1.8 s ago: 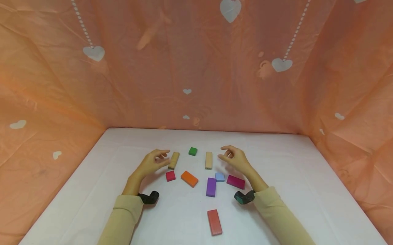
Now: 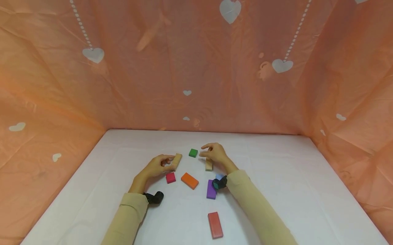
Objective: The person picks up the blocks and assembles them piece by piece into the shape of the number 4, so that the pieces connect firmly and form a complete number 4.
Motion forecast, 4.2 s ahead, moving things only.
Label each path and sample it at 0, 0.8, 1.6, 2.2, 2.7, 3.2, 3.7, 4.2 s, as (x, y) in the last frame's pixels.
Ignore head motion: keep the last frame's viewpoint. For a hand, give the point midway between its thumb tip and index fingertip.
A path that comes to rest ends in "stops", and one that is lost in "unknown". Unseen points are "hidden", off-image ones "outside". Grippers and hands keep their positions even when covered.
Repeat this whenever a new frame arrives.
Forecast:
natural wood rectangular block: (176, 162) (179, 162) (182, 163) (185, 163) (186, 163) stops
left hand: (173, 163) (175, 164) (178, 165) (181, 165) (183, 165) stops
right hand: (198, 152) (195, 153) (193, 154) (193, 154) (193, 154) (197, 152) (197, 158) (199, 172)

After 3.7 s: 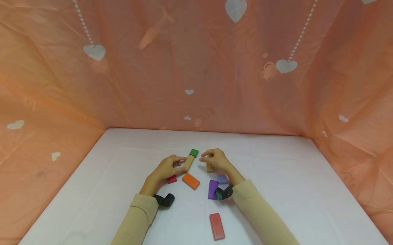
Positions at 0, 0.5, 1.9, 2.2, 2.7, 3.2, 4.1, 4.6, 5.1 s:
left hand: (185, 165) (186, 165) (178, 167) (176, 171) (169, 177) (166, 178) (170, 179) stops
right hand: (198, 159) (200, 172) (200, 182) (199, 182) (199, 183) (199, 184) (197, 185) (194, 184) (193, 184)

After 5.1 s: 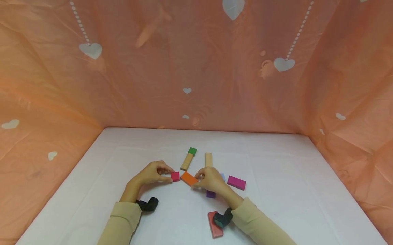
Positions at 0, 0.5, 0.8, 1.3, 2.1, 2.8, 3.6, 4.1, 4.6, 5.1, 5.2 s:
left hand: (170, 177) (169, 175) (171, 175) (172, 175) (175, 174) (177, 174) stops
right hand: (191, 183) (195, 180) (197, 179) (198, 178) (199, 177) stops

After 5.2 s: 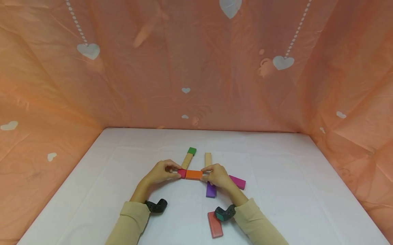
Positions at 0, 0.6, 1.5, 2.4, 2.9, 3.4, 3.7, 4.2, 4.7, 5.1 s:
right hand: (198, 175) (200, 173) (212, 171) (218, 176) (220, 177) (219, 176) (219, 176) (218, 176) stops

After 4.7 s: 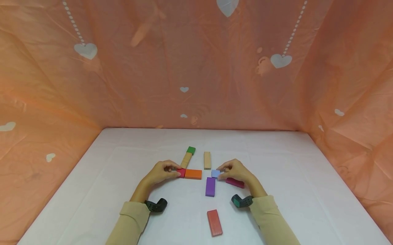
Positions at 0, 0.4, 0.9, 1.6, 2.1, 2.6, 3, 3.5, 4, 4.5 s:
small light blue block: (216, 174) (215, 174) (215, 174) (215, 174) (214, 174) (213, 174) (212, 174) (210, 174) stops

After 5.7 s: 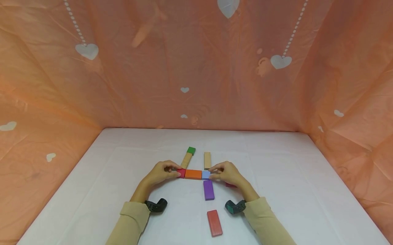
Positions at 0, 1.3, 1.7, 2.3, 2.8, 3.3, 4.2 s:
right hand: (207, 175) (211, 174) (216, 174) (225, 178) (232, 180) (235, 182) (237, 184)

